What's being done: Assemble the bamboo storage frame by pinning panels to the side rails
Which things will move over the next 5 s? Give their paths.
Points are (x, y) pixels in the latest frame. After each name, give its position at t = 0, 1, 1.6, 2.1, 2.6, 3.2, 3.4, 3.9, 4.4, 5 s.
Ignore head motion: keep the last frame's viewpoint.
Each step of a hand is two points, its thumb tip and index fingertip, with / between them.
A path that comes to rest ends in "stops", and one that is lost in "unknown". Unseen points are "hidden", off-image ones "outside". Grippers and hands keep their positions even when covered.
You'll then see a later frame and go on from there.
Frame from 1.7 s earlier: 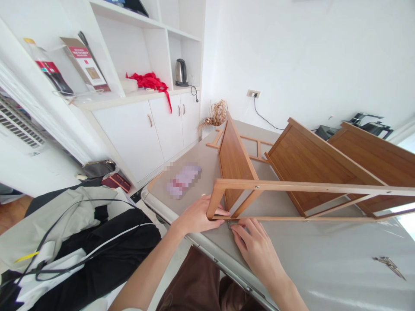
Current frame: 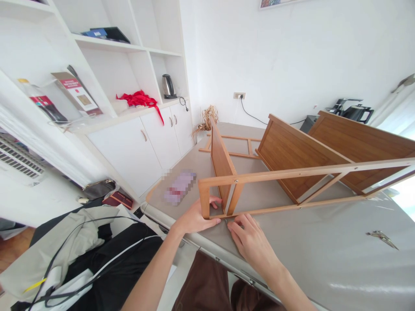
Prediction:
bamboo shelf frame: (293, 166) (290, 166) (293, 158) (295, 155) (291, 157) (292, 158) (293, 158) (294, 158) (293, 159) (291, 160)
right hand: (234, 228)/(230, 232) (234, 227)/(231, 229) (235, 228)/(232, 222) (232, 229)/(228, 222) (233, 225)/(234, 220) (235, 227)/(243, 224) (236, 228)/(242, 224) (242, 231)/(234, 225) (244, 230)/(236, 228) (249, 228)/(236, 227)

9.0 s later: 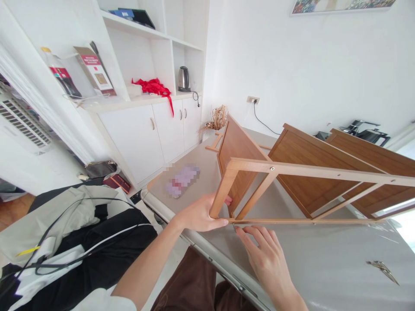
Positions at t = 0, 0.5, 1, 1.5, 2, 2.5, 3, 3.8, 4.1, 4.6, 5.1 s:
right hand: (250, 238)/(238, 231) (250, 237)/(238, 232) (244, 237)/(236, 234) (244, 239)/(236, 234) (250, 236)/(240, 233) (238, 239)/(234, 235) (239, 242)/(234, 238) (250, 240)/(238, 232) (240, 240)/(235, 237) (234, 240)/(232, 238) (243, 244)/(237, 238)

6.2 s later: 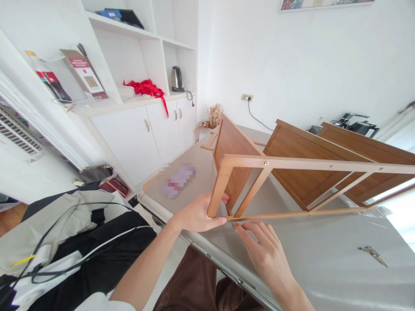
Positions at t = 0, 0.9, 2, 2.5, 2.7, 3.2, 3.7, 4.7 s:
right hand: (247, 233)/(236, 227) (230, 238)/(228, 236) (243, 231)/(235, 229) (242, 233)/(234, 230) (234, 233)/(230, 233) (231, 238)/(228, 235) (239, 235)/(233, 232) (245, 232)/(234, 228)

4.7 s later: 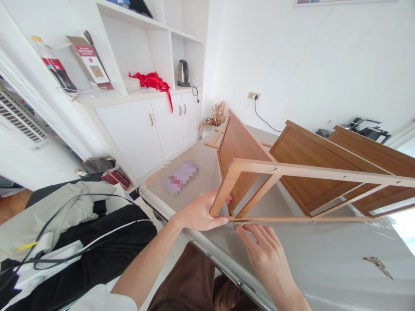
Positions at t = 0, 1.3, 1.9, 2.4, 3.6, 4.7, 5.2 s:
bamboo shelf frame: (311, 171) (317, 174) (321, 174) (320, 175) (320, 173) (317, 173) (316, 172)

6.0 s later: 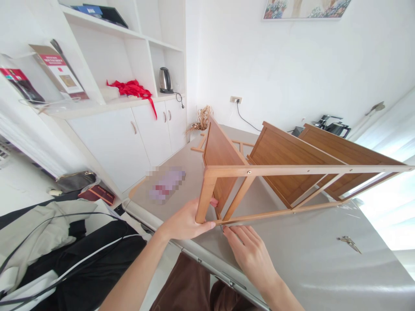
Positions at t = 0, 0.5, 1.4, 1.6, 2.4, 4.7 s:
bamboo shelf frame: (288, 169) (288, 169) (289, 169) (289, 170) (289, 170) (278, 173)
left hand: (213, 224)/(216, 206) (213, 224)/(216, 205) (213, 224)/(216, 204) (213, 225)/(216, 205) (213, 224)/(215, 206) (200, 148)/(200, 147)
right hand: (231, 237)/(224, 234) (231, 237)/(225, 235) (233, 236)/(225, 234) (232, 236)/(224, 233) (227, 236)/(223, 236) (364, 227)/(356, 221)

